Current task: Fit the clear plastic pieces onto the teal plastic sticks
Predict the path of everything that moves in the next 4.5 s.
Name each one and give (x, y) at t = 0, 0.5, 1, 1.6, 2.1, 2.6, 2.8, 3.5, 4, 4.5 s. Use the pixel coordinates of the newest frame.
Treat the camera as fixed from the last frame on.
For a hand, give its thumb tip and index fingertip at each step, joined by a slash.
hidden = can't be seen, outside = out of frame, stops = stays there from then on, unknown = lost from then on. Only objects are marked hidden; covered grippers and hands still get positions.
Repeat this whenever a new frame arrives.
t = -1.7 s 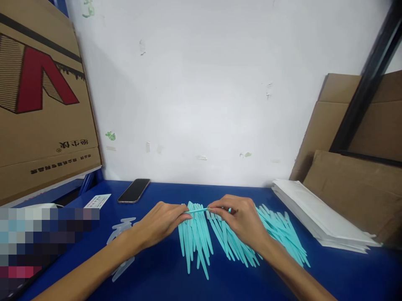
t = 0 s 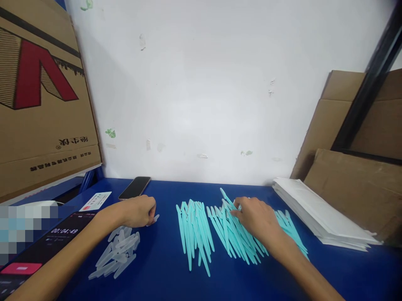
clear plastic cap: (223, 192) (229, 200) hidden hidden hidden hidden hidden hidden hidden hidden
teal plastic stick: hidden hidden hidden (208, 228) (206, 212) (206, 200) (203, 201) (205, 194) (209, 194) (208, 192)
clear plastic cap: (155, 219) (158, 217) (165, 211) (173, 203) (181, 201) (176, 189) (177, 188) (183, 190) (185, 194) (188, 195)
left hand: (152, 223)/(148, 224) (154, 223)/(151, 223) (160, 215)/(158, 216) (175, 202)/(174, 206) (181, 203)/(182, 201) (175, 188)/(179, 187) (177, 188)/(181, 185) (182, 187)/(186, 189) (183, 190)/(187, 191) (185, 191)/(189, 192)
right hand: (235, 211)/(237, 209) (229, 204)/(238, 210) (204, 228)/(217, 239) (211, 227)/(222, 240) (212, 217)/(219, 231) (218, 196)/(217, 205) (217, 196)/(217, 205) (224, 188)/(223, 199) (228, 185)/(225, 192) (228, 185)/(226, 190)

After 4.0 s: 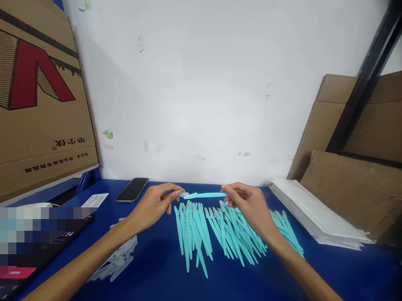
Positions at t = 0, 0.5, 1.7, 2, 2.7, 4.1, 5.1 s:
teal plastic stick: (207, 195) (206, 193) (200, 208) (218, 198) (241, 214) hidden hidden
clear plastic cap: (183, 195) (186, 196) (186, 199) (210, 186) (234, 205) hidden hidden
clear plastic cap: hidden hidden (125, 220) (125, 220) (142, 223) (182, 199) (185, 206)
left hand: (181, 191)/(186, 192) (183, 192)/(187, 194) (188, 198)/(191, 200) (166, 197)/(166, 199) (142, 222)/(142, 225) (182, 200)/(185, 199) (187, 206)/(191, 206)
right hand: (225, 186)/(223, 193) (226, 186)/(224, 191) (207, 214)/(200, 209) (219, 203)/(221, 208) (239, 207)/(247, 218) (214, 205)/(215, 210) (211, 209)/(210, 210)

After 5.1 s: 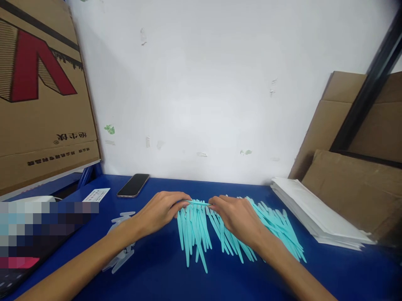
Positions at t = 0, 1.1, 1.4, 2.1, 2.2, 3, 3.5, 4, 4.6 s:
teal plastic stick: (202, 204) (232, 196) (240, 210) hidden hidden hidden hidden hidden hidden
clear plastic cap: (187, 202) (228, 182) (235, 198) hidden hidden hidden hidden hidden hidden
teal plastic stick: hidden hidden hidden hidden hidden (203, 209) (195, 203) stops
clear plastic cap: hidden (128, 213) (128, 213) (149, 179) (152, 180) (182, 193) (180, 189) (182, 190) (183, 194)
left hand: (188, 202)/(192, 202) (148, 202)/(145, 204) (128, 215)/(131, 211) (145, 194)/(146, 197) (153, 189)/(156, 191) (185, 188)/(184, 190) (179, 184)/(178, 185) (183, 186)/(182, 187) (185, 189)/(183, 193)
right hand: (212, 206)/(211, 206) (231, 193)/(238, 205) (241, 205)/(246, 216) (218, 200)/(227, 212) (209, 209)/(219, 220) (210, 214)/(213, 221) (209, 209)/(211, 214) (209, 207)/(210, 213) (208, 209)/(205, 219)

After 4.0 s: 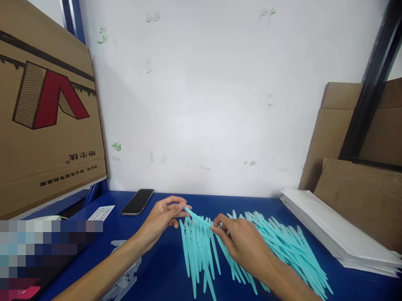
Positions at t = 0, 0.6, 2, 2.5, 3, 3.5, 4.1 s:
teal plastic stick: (201, 220) (201, 222) (205, 229) (251, 230) hidden hidden hidden
clear plastic cap: (187, 207) (188, 212) (194, 217) (242, 218) hidden hidden hidden
teal plastic stick: hidden hidden hidden hidden hidden (213, 231) (206, 213)
clear plastic cap: hidden hidden hidden hidden (146, 257) (148, 258) (186, 215)
left hand: (187, 203)/(186, 204) (189, 207)/(188, 210) (196, 212)/(198, 212) (144, 247)/(141, 239) (138, 256)/(140, 255) (149, 265)/(149, 260) (190, 209)/(185, 216)
right hand: (216, 226)/(217, 233) (214, 228)/(212, 240) (213, 233)/(217, 242) (243, 221)/(257, 237) (214, 245)/(225, 261) (218, 235)/(228, 255) (216, 228)/(213, 227)

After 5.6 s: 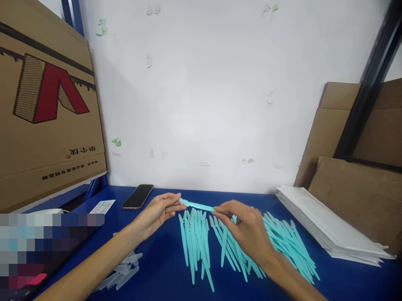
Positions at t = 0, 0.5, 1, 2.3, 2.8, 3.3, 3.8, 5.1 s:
teal plastic stick: (200, 207) (200, 208) (199, 211) (226, 202) (236, 225) hidden hidden hidden
clear plastic cap: (182, 201) (183, 200) (184, 205) (218, 186) (228, 212) hidden hidden hidden
teal plastic stick: hidden hidden hidden hidden hidden hidden (209, 241) (208, 208)
clear plastic cap: (135, 258) (135, 258) (135, 258) (135, 258) (135, 258) (175, 217) (185, 209) (190, 206)
left hand: (180, 195)/(179, 200) (182, 195)/(182, 202) (187, 200)/(186, 215) (154, 252)/(159, 239) (136, 266)/(142, 257) (173, 222)/(174, 226) (184, 211)/(188, 211) (186, 208)/(194, 205)
right hand: (219, 212)/(214, 211) (216, 216)/(206, 207) (216, 216)/(205, 209) (226, 210)/(240, 231) (234, 218)/(250, 236) (207, 234)/(221, 249) (214, 242)/(221, 250) (230, 211)/(224, 212)

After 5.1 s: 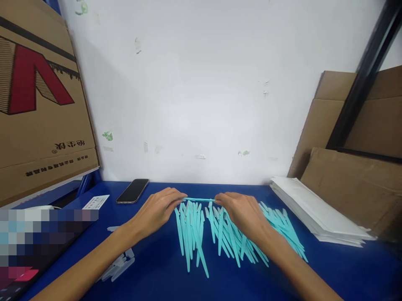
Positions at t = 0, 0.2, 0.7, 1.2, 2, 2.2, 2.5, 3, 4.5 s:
teal plastic stick: (203, 200) (204, 199) (200, 201) (200, 204) (198, 209) (197, 209) (196, 209) (197, 208) (234, 215)
clear plastic cap: (185, 199) (186, 198) (182, 197) (182, 203) (181, 207) (180, 207) (180, 208) (181, 206) (231, 202)
left hand: (180, 201)/(188, 198) (181, 201)/(191, 197) (184, 199)/(189, 191) (187, 203)/(188, 210) (188, 208)/(188, 218) (188, 209)/(188, 219) (189, 209)/(187, 219) (188, 208)/(188, 216) (129, 235)/(127, 239)
right hand: (224, 202)/(218, 204) (228, 201)/(219, 201) (220, 203)/(214, 203) (216, 206)/(217, 212) (217, 211)/(212, 213) (218, 210)/(212, 214) (219, 211)/(213, 215) (213, 210)/(213, 213) (235, 207)/(239, 218)

